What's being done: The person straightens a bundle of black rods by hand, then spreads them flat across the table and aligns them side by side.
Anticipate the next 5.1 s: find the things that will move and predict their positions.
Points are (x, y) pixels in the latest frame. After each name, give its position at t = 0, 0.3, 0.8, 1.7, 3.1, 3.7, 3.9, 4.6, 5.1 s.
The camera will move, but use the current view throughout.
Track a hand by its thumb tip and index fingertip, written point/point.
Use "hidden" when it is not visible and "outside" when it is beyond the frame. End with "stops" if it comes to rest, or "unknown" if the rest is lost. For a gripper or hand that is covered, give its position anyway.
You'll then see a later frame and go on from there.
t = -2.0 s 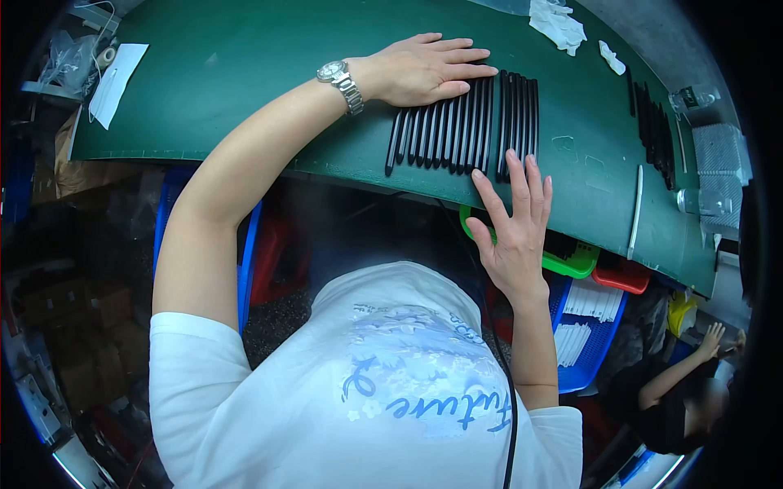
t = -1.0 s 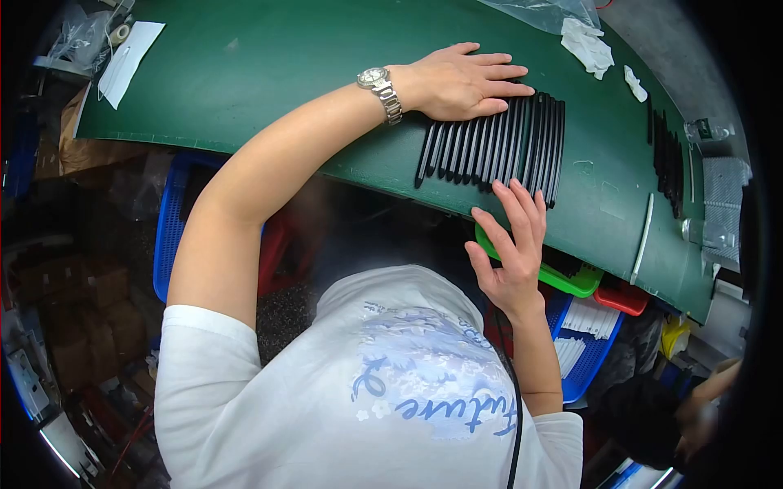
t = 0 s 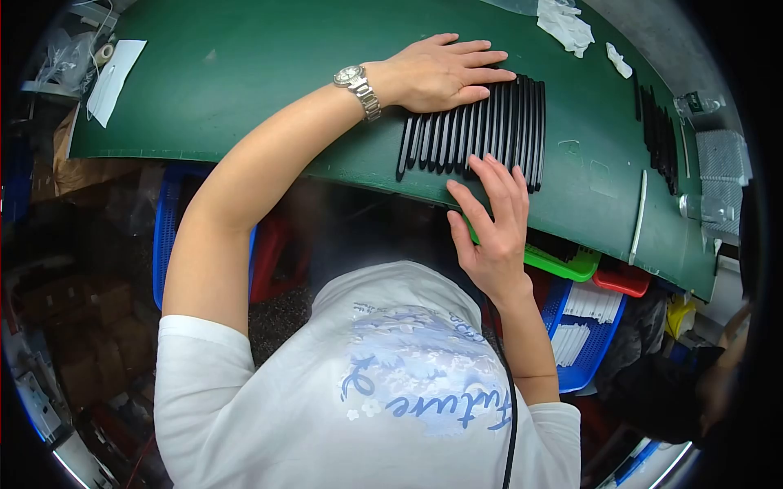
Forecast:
bundle of black rods: (476, 130) (476, 130) (478, 124) (514, 117) (484, 142) (485, 134) (483, 131) (476, 121) (484, 125)
single black rod: hidden hidden hidden (498, 236) hidden hidden hidden (557, 165) (557, 165)
right hand: (454, 215)/(453, 186) (441, 217)/(442, 189) (451, 189)/(463, 168) (487, 247)/(498, 245) (507, 133)/(512, 86) (526, 142)/(530, 96) (524, 142)/(528, 96) (506, 109)/(512, 64) (497, 109)/(504, 60)

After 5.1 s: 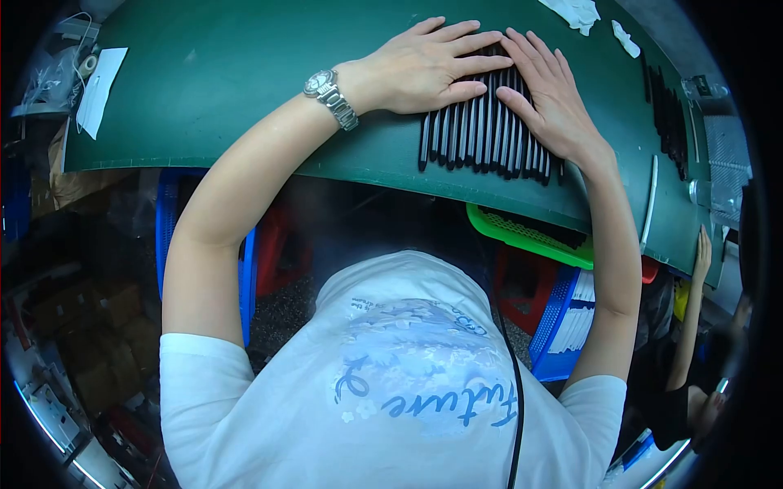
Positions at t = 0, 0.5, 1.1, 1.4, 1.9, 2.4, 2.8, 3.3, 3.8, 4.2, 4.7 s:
bundle of black rods: (487, 117) (510, 126) (497, 121) (493, 116) (500, 117) (499, 120) (494, 122) (496, 120) (497, 119) (500, 121) (503, 117)
right hand: (500, 92)/(506, 38) (531, 100)/(542, 50) (535, 83)/(541, 35) (568, 130)/(566, 78) (528, 163)/(537, 102) (435, 228)/(432, 166) (462, 219)/(459, 190) (457, 208)/(455, 170) (451, 222)/(448, 192) (439, 214)/(440, 178) (502, 212)/(501, 191)

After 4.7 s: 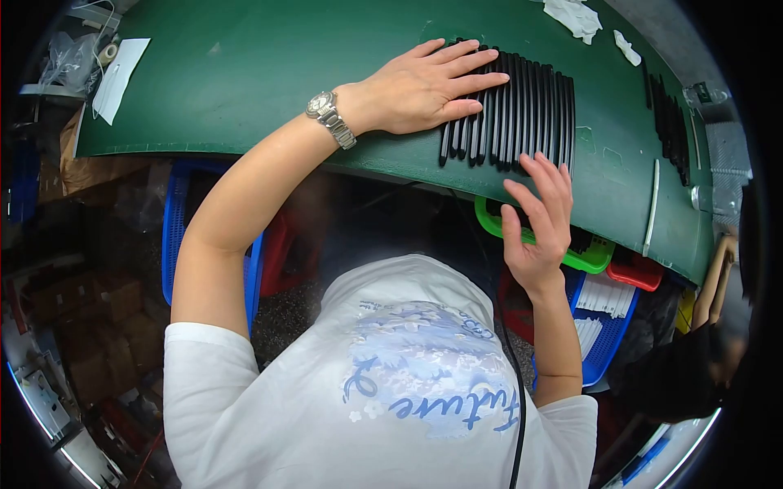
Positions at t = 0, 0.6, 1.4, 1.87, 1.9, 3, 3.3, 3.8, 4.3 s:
single black rod: hidden hidden (484, 104) (490, 98) (496, 96) (621, 298) hidden hidden hidden
left hand: (474, 108)/(505, 78) (472, 105)/(504, 82) (484, 65)/(489, 35) (494, 51)/(484, 30) (496, 46)/(485, 26) (453, 115)/(486, 82) (451, 107)/(487, 73) (441, 88)/(497, 67) unknown
right hand: (510, 206)/(509, 183) (528, 195)/(534, 156) (489, 173)/(500, 154) (494, 172)/(515, 149) (498, 173)/(520, 149) (632, 281)/(627, 274) (621, 265)/(626, 259) (613, 243)/(618, 232) (593, 226)/(603, 194)

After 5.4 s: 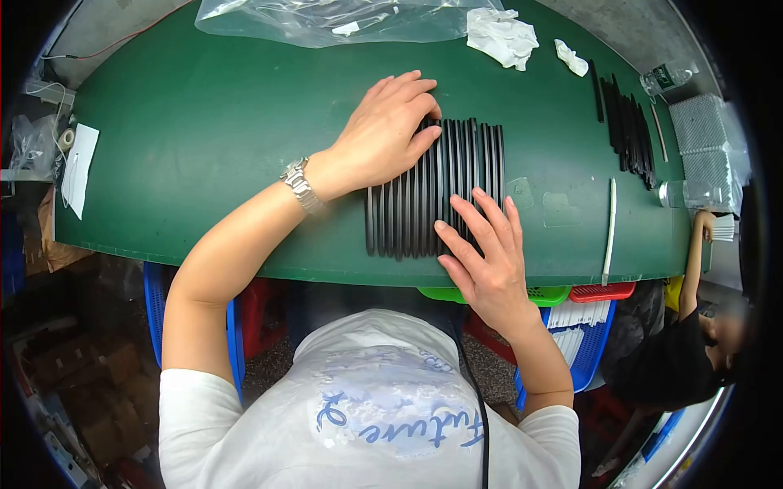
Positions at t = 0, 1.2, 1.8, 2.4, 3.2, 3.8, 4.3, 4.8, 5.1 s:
single black rod: hidden hidden hidden hidden (482, 188) (492, 188) (509, 180) (482, 291) hidden
left hand: (433, 130)/(430, 115) (462, 333)/(490, 317) (451, 216)/(487, 183) unknown
right hand: (448, 262)/(443, 228) (513, 245)/(517, 215) (487, 254)/(494, 228) (482, 256)/(483, 249) (482, 254)/(482, 249) (483, 257)/(483, 250) (499, 258)/(505, 241) (494, 214)/(509, 173) (497, 239)/(507, 210)

